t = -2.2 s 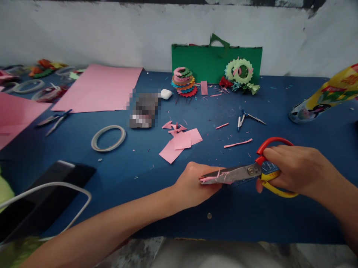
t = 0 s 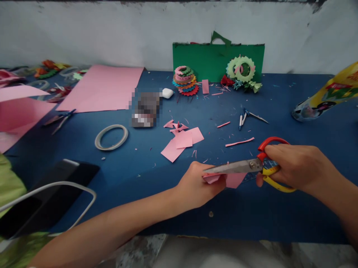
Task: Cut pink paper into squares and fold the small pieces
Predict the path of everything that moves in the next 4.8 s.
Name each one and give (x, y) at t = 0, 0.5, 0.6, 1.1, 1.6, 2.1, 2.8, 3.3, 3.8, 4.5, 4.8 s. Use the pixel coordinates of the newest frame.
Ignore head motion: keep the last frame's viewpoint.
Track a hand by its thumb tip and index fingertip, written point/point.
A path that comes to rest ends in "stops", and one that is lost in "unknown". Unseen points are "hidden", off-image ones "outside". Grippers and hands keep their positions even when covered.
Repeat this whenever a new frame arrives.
scissors with red and yellow handles: (256, 165) (273, 125) (272, 124) (267, 123) (267, 124) (274, 125) stops
stacked pink paper squares: (227, 178) (218, 162) (217, 161) (220, 162) (206, 144) (179, 119) (205, 146) (277, 88) (250, 119) (225, 151) (225, 151)
left hand: (222, 181)/(232, 182) (218, 157)/(220, 153) (217, 157)/(218, 152) (218, 165)/(228, 160) (208, 146)/(211, 144) (178, 117)/(174, 113) (208, 143)/(207, 138) (232, 171)/(244, 157) (236, 113)/(241, 102) (215, 143)/(220, 138) (216, 139)/(216, 139)
right hand: (256, 166)/(270, 161) (269, 131)/(281, 127) (270, 130)/(279, 126) (270, 130)/(272, 122) (270, 129)/(273, 120) (210, 183)/(191, 174) (222, 149)/(214, 134) (277, 101)/(278, 100) (264, 125)/(253, 118) (234, 142)/(231, 142) (237, 139)/(234, 139)

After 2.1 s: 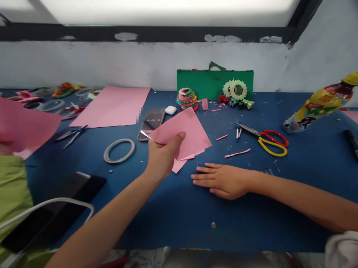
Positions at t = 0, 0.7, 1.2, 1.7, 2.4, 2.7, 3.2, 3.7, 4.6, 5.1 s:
stacked pink paper squares: (185, 134) (207, 157) (265, 107) (245, 133) (224, 161) (225, 161) (226, 148) (227, 142) (223, 150) (224, 156)
left hand: (184, 132)/(181, 129) (209, 154)/(208, 149) (232, 181)/(242, 167) (233, 127)/(237, 117) (216, 154)/(220, 150) (216, 150)/(216, 150) (214, 146)/(209, 154) (213, 144)/(210, 154) (220, 152)/(220, 148) (226, 156)/(228, 151)
right hand: (212, 193)/(194, 184) (222, 159)/(215, 146) (266, 117)/(267, 116) (257, 137)/(248, 131) (233, 153)/(229, 153) (235, 150)/(232, 150) (238, 142)/(236, 145) (240, 138)/(238, 141) (235, 154)/(232, 148) (229, 156)/(228, 149)

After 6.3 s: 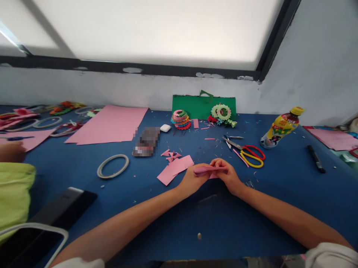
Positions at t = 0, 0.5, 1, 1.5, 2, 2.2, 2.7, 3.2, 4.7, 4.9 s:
stacked pink paper squares: (211, 170) (211, 170) (211, 171) (202, 161) (206, 158) (210, 171) (214, 172) (215, 173) (216, 179) (216, 179)
clear plastic ruler: (210, 199) (210, 199) (210, 199) (210, 199) (210, 199) (210, 199) (210, 199) (210, 199) (240, 171) (237, 171)
left hand: (212, 173)/(216, 169) (213, 174)/(215, 170) (213, 175)/(217, 170) (205, 161)/(207, 155) (197, 153)/(196, 148) (198, 159)/(199, 153) (206, 186)/(212, 176) (208, 189)/(211, 168) (202, 192)/(213, 172) (207, 194)/(214, 170)
right hand: (213, 171)/(219, 172) (212, 172)/(218, 171) (210, 173)/(216, 171) (214, 166)/(215, 159) (219, 162)/(222, 161) (224, 167)/(225, 165) (222, 163)/(219, 162) (221, 163)/(218, 161) (260, 179)/(251, 169) (258, 179)/(248, 168)

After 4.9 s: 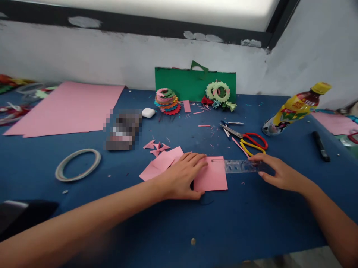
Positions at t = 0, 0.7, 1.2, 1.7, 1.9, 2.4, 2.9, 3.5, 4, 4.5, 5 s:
clear plastic ruler: (237, 166) (220, 162) (226, 147) (227, 150) stops
left hand: (202, 193)/(210, 164) (211, 191)/(218, 169) (210, 196)/(220, 182) (209, 194)/(218, 181) (205, 189)/(213, 169) (206, 192)/(213, 171) (205, 180)/(207, 157) (208, 162)/(210, 159) (212, 156)/(214, 155) (204, 174)/(200, 172) (210, 179)/(205, 176)
right hand: (260, 173)/(249, 160) (240, 168)/(230, 162) (243, 159)/(239, 150) (228, 176)/(223, 169) (228, 176)/(223, 168) (227, 179)/(221, 167) (225, 179)/(220, 167) (225, 180)/(219, 167) (230, 168)/(238, 143) (216, 171)/(217, 168) (209, 182)/(209, 179)

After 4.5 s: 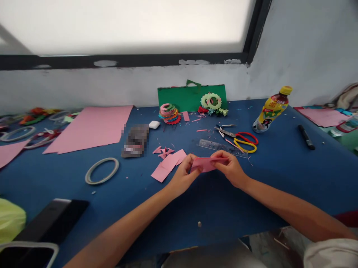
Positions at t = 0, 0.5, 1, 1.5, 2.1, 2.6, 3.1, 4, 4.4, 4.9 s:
stacked pink paper squares: (208, 164) (206, 169) (207, 169) (208, 169) (205, 171) (207, 174) stops
left hand: (203, 166)/(199, 166) (208, 170)/(204, 169) (210, 173)/(206, 170) (210, 173)/(206, 171) (204, 167)/(200, 156) (199, 168)/(202, 158) (198, 167)/(201, 158) (203, 162)/(206, 163) (204, 163)/(206, 163) (199, 193)/(201, 162)
right hand: (212, 162)/(213, 160) (207, 171)/(207, 169) (206, 171)/(207, 169) (206, 171)/(207, 170) (209, 164)/(206, 163) (208, 167)/(205, 164) (209, 166)/(205, 165) (220, 158)/(217, 151) (225, 155)/(221, 148) (222, 195)/(209, 163)

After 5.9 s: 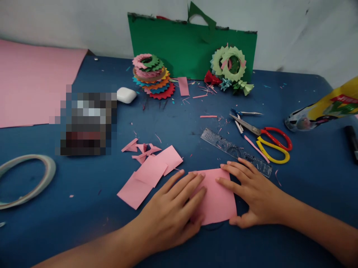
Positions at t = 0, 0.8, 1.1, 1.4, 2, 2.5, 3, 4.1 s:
clear plastic ruler: (235, 152) (229, 146) (232, 143) (236, 138) (222, 178) (220, 184) (215, 183) (216, 180)
left hand: (201, 212)/(207, 190) (201, 210)/(208, 192) (199, 215)/(208, 198) (193, 226)/(205, 201) (196, 219)/(207, 209) (203, 221)/(206, 197) (200, 224)/(209, 186) (201, 215)/(212, 199)
right hand: (233, 220)/(217, 181) (243, 160)/(238, 151) (250, 161)/(240, 152) (256, 159)/(245, 143) (252, 186)/(232, 178) (240, 190)/(223, 187) (237, 193)/(220, 184) (241, 183)/(228, 176)

